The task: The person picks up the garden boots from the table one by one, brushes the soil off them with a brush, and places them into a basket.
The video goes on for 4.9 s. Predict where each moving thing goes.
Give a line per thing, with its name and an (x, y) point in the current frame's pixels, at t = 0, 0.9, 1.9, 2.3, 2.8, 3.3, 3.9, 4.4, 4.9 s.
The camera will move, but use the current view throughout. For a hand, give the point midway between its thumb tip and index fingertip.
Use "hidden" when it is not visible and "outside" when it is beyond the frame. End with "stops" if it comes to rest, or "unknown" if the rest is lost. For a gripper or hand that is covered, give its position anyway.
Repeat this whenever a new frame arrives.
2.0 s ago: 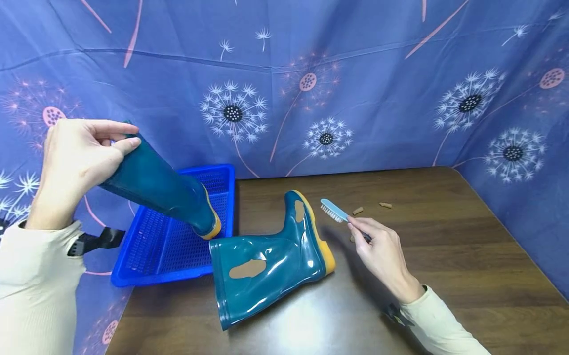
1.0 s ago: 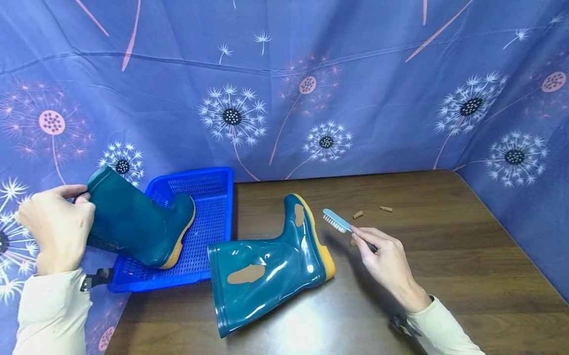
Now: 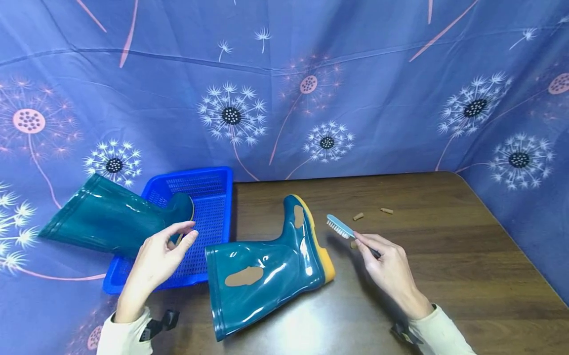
teal rubber boot with mud patches: (274, 270) (274, 269) (298, 252) (302, 248) (302, 246) (302, 240) (305, 239) (308, 236) (308, 235)
small light blue brush: (346, 229) (347, 231) (355, 228) (353, 216) (304, 234) (284, 241) (286, 239) (285, 238) (291, 231)
left hand: (198, 229) (219, 248) (251, 222) (258, 213) (262, 206) (258, 216) (264, 221) (266, 215) (266, 216)
right hand: (364, 240) (366, 242) (373, 238) (370, 231) (321, 250) (300, 258) (303, 256) (299, 256) (304, 252)

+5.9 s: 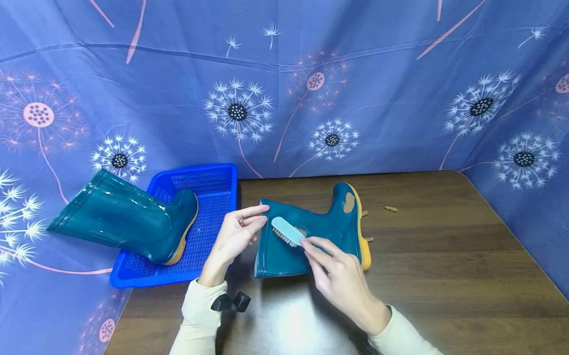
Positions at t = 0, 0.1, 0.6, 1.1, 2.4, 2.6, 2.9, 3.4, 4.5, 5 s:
small light blue brush: (292, 235) (296, 236) (292, 238) (293, 240) (294, 236) (298, 238) (296, 235) (296, 236) (304, 241) (307, 242)
right hand: (310, 252) (313, 253) (311, 256) (312, 257) (310, 255) (313, 254) (312, 253) (313, 254) (319, 255) (323, 258)

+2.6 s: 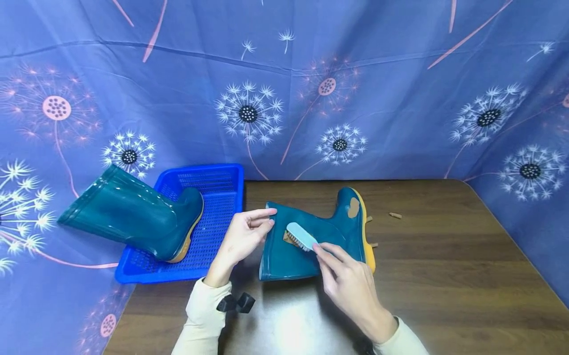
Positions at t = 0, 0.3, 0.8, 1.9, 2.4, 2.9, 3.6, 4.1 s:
small light blue brush: (306, 240) (304, 237) (304, 238) (312, 243) (315, 244) (322, 244) (320, 240) (326, 238)
right hand: (321, 257) (320, 256) (321, 256) (327, 257) (330, 261) (335, 261) (336, 259) (342, 257)

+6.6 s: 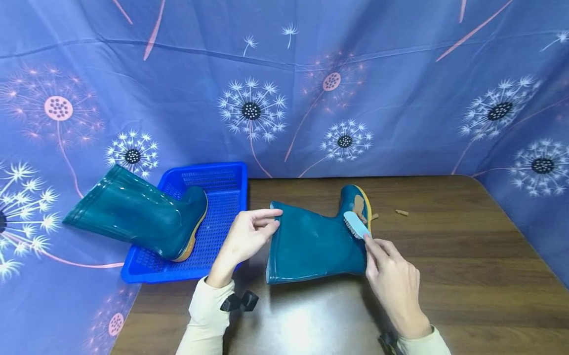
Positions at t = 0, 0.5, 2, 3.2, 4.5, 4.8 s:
small light blue brush: (359, 228) (367, 227) (359, 219) (377, 210) (373, 212) (363, 217)
right hand: (378, 244) (385, 242) (378, 233) (391, 227) (389, 229) (383, 231)

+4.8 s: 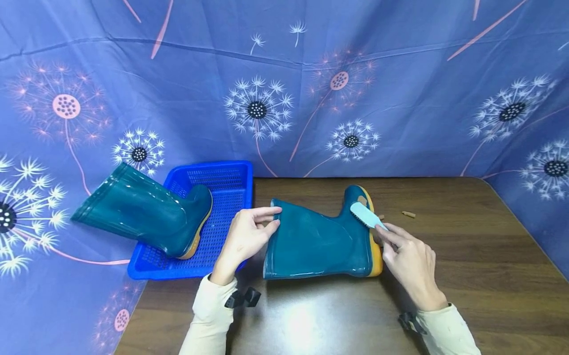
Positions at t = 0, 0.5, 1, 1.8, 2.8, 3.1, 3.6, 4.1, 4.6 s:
small light blue brush: (369, 218) (380, 215) (387, 214) (372, 218) (386, 212) (364, 215) (369, 211) (376, 206) (390, 205)
right hand: (390, 233) (396, 231) (401, 231) (391, 234) (399, 229) (386, 230) (390, 225) (390, 221) (403, 219)

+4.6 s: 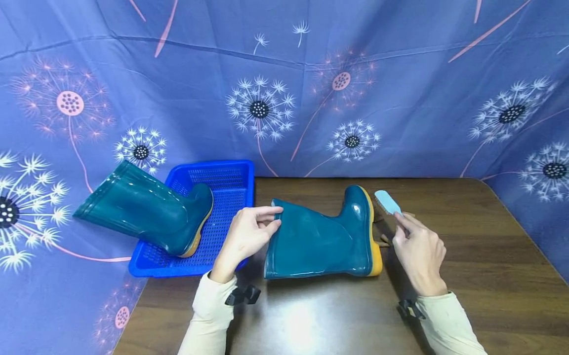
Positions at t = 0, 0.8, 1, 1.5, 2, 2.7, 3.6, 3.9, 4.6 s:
teal rubber boot with mud patches: (325, 239) (319, 240) (311, 240) (303, 240) (301, 243) (322, 249) (339, 229) (347, 234) (354, 222)
small light blue brush: (390, 205) (412, 210) (425, 213) (452, 221) (448, 226) (451, 229) (449, 230) (448, 230) (436, 229)
left hand: (287, 218) (284, 214) (280, 209) (305, 199) (313, 209) (325, 212) (342, 182) (352, 175) (322, 184)
right hand: (404, 219) (429, 222) (443, 226) (474, 234) (471, 241) (474, 244) (473, 246) (471, 246) (457, 243)

